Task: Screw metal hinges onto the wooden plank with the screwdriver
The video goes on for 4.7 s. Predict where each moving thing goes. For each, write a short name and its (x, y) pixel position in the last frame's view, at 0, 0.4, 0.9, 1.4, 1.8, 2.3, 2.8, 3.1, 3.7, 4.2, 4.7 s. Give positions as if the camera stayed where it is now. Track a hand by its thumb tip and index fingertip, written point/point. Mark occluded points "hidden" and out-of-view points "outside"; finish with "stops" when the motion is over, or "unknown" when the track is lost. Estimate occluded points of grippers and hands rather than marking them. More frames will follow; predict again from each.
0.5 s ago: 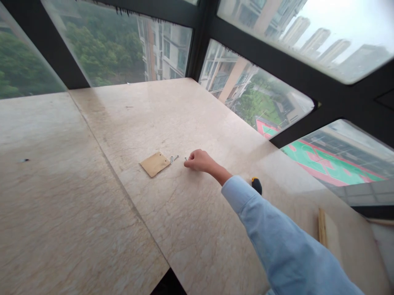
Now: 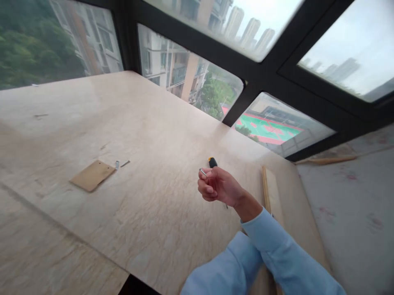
small silver screw: (203, 172) (286, 234) (321, 267) (312, 239) (294, 229) (275, 223) (271, 223) stops
right hand: (207, 178)/(207, 180) (305, 249)/(297, 246) (348, 286)/(328, 261) (333, 255)/(320, 241) (303, 233)/(299, 231) (287, 228)/(280, 225) (282, 228)/(275, 225) (279, 228)/(272, 222) (283, 226)/(275, 223) (286, 228)/(278, 224) (284, 228)/(278, 225)

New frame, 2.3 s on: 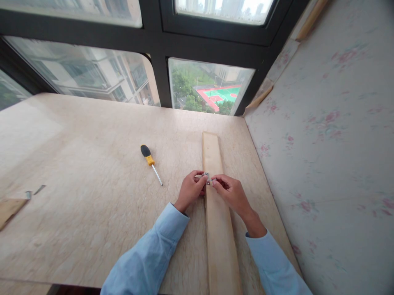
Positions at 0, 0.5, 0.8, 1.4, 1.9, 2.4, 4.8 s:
yellow and black screwdriver: (151, 162) (151, 162) (151, 162) (151, 162) (151, 162) (151, 162) (159, 141)
right hand: (213, 182)/(210, 181) (210, 184)/(205, 184) (209, 184)/(204, 182) (209, 181)/(205, 182) (211, 182)/(206, 181) (211, 183)/(208, 182) (151, 132)/(155, 135)

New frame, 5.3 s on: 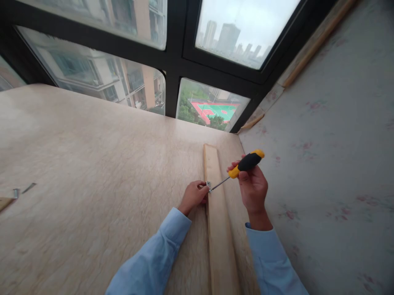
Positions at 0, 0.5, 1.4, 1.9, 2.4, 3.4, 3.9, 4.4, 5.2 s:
yellow and black screwdriver: (237, 170) (239, 177) (237, 175) (234, 175) (233, 177) (234, 177) (234, 177) (235, 178) (237, 180)
right hand: (242, 171)/(244, 157) (242, 178)/(240, 170) (239, 177)/(241, 171) (231, 180)/(235, 162) (225, 180)/(233, 157) (229, 180)/(239, 160) (231, 181)/(239, 157) (232, 180)/(240, 160) (243, 183)/(239, 166)

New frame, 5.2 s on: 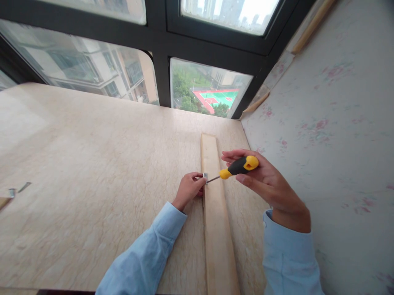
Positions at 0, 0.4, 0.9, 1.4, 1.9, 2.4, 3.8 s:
right hand: (235, 175)/(233, 154) (235, 172)/(235, 147) (236, 173)/(237, 144) (238, 173)/(241, 142) (235, 173)/(239, 146) (231, 173)/(237, 148) (228, 170)/(236, 149)

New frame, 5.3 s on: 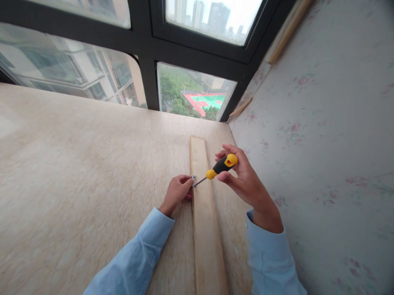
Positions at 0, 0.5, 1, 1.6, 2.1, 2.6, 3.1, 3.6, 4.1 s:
right hand: (216, 174)/(222, 148) (217, 174)/(224, 146) (223, 168)/(231, 146) (227, 173)/(233, 143) (224, 173)/(229, 145) (214, 172)/(226, 161) (209, 176)/(226, 166) (220, 178)/(220, 160) (222, 176)/(221, 151)

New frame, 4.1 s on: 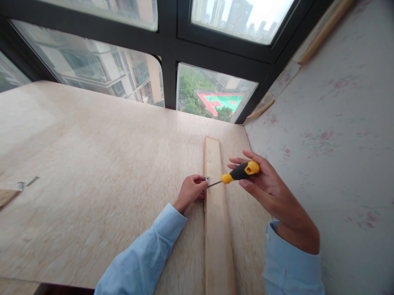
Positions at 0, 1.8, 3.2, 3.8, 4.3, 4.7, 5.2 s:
yellow and black screwdriver: (233, 175) (228, 203) (248, 201) stops
right hand: (241, 180)/(240, 155) (213, 172)/(214, 170) (246, 180)/(252, 179) (207, 184)/(216, 170) (208, 184)/(216, 173) (211, 186)/(218, 175) (212, 187)/(220, 176)

